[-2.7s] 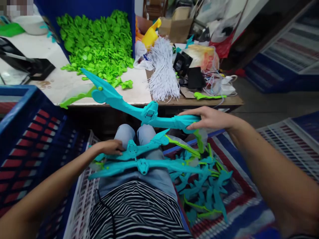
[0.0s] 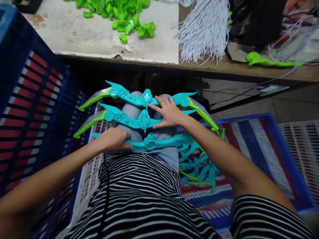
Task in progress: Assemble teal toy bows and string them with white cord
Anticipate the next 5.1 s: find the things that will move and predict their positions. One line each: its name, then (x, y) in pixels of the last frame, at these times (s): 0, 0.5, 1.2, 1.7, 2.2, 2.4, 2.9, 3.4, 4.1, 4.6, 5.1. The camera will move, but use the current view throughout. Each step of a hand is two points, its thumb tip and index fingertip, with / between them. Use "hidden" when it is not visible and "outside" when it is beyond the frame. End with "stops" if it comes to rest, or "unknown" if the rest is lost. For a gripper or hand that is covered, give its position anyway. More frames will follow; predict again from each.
teal toy bow with green tips: (145, 120) (145, 119) (147, 118) (145, 127) stops
teal toy bow with green tips: (151, 141) (151, 135) (149, 140) stops
small green plastic cap: hidden hidden hidden hidden hidden (152, 27) (163, 57) (150, 99) (151, 102) (151, 103) (150, 106)
left hand: (130, 146)/(126, 142) (131, 135)/(128, 137) (143, 128)/(141, 115) (139, 128)/(139, 120) (154, 108)/(152, 96) (155, 108)/(152, 95) (154, 98)/(154, 91) (155, 88)/(151, 97) (155, 94)/(153, 99) (155, 97)/(154, 98) (155, 101)/(152, 102)
right hand: (152, 128)/(147, 105) (152, 124)/(147, 104) (151, 125)/(147, 107) (154, 118)/(150, 107) (154, 40)/(153, 31) (152, 30)/(153, 21) (160, 56)/(160, 51) (149, 103)/(148, 100) (151, 103)/(150, 98) (150, 105)/(149, 92) (149, 109)/(149, 95)

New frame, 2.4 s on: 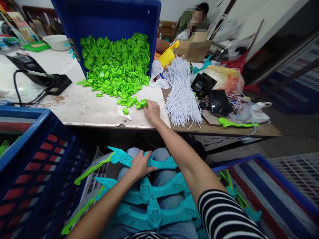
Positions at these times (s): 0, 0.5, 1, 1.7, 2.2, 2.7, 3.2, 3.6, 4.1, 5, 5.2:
small green plastic cap: (146, 104) (157, 123) (150, 159) (150, 161) (150, 161) (149, 164) (148, 163) (148, 162) hidden hidden hidden
small green plastic cap: hidden hidden hidden hidden hidden hidden (142, 106) (149, 108) (158, 122) (153, 164) (153, 164)
left hand: (154, 167)/(150, 151) (152, 156)/(151, 147) (152, 148)/(150, 155) (154, 154)/(152, 156) (153, 156)/(152, 155) (154, 161)/(151, 160) (150, 157)/(150, 153) (139, 172)/(146, 159) (153, 163)/(148, 161) (156, 161)/(151, 160) (157, 161)/(151, 160)
right hand: (146, 106)/(146, 100) (154, 124)/(153, 119) (148, 164)/(147, 160) (150, 162)/(149, 157) (149, 163)/(146, 149) (148, 167)/(147, 151) (142, 108)/(139, 104) (146, 109)/(146, 106) (156, 123)/(154, 120) (151, 166)/(152, 156) (150, 166)/(153, 150)

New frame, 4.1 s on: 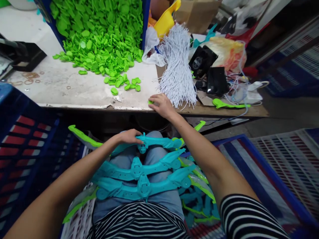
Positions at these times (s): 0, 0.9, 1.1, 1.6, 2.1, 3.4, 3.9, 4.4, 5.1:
teal toy bow with green tips: (143, 143) (145, 143) (145, 143) (137, 138) (138, 143) (139, 141) stops
small green plastic cap: (151, 102) (145, 145) (145, 145) hidden hidden hidden hidden hidden hidden
white cord: hidden hidden hidden hidden hidden (188, 132) (185, 134) (189, 130) (155, 148)
left hand: (145, 144)/(140, 143) (148, 142)/(144, 142) (149, 142)/(143, 141) (141, 143)/(144, 135) (142, 151)/(147, 144) (196, 163)/(196, 165) (205, 168)/(204, 172) (189, 158)/(191, 161) (109, 131)/(104, 135)
right hand: (149, 103)/(147, 100) (143, 147)/(144, 137) (142, 147)/(146, 131) (149, 159)/(150, 153) (184, 105)/(187, 108) (212, 166)/(210, 167) (210, 168)/(207, 169) (204, 164)/(206, 159) (198, 154)/(203, 145)

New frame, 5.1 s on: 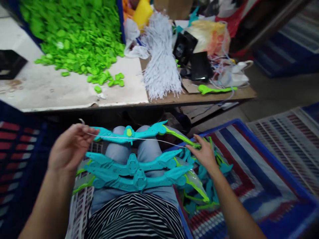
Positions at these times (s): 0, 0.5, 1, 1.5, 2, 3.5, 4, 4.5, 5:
teal toy bow with green tips: (129, 134) (126, 134) (134, 136) (132, 136) (125, 138) (116, 146) (116, 149) (114, 150) (121, 147)
small green plastic cap: (129, 132) hidden hidden hidden hidden (116, 142) (116, 145) (113, 146) (121, 143)
white cord: (140, 139) (136, 151) (118, 152) (116, 151) (113, 149) (122, 160) (125, 157) (123, 158) (132, 158)
left hand: (83, 125)/(81, 130) (97, 147)/(103, 145) (52, 142)/(58, 143) (49, 141)/(55, 142) (50, 133)/(52, 131) (44, 145)/(49, 145) (42, 148)/(51, 149) (41, 150)/(48, 149) (58, 148)/(64, 147)
right hand: (186, 141)/(191, 132) (121, 142)/(113, 131) (123, 140)/(120, 134) (122, 140)/(120, 133) (124, 140)/(122, 134) (57, 151)/(59, 153) (50, 144)/(45, 147) (45, 148)/(42, 151) (61, 143)/(61, 147)

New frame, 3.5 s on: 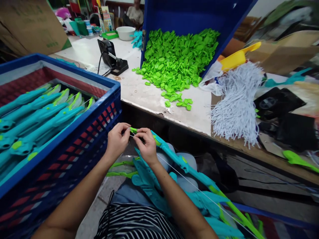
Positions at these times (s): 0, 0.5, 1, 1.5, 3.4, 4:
teal toy bow with green tips: (183, 163) (185, 166) (185, 166) (185, 166) (68, 98) hidden
white cord: (187, 180) (193, 179) (194, 180) (195, 184) (29, 24) hidden
left hand: (131, 128)/(132, 130) (135, 131)/(134, 133) (135, 133)/(134, 133) (137, 135)/(137, 136) (52, 90)/(54, 86) unknown
right hand: (134, 137)/(134, 139) (135, 131)/(131, 130) (134, 132)/(131, 133) (141, 133)/(138, 136) unknown

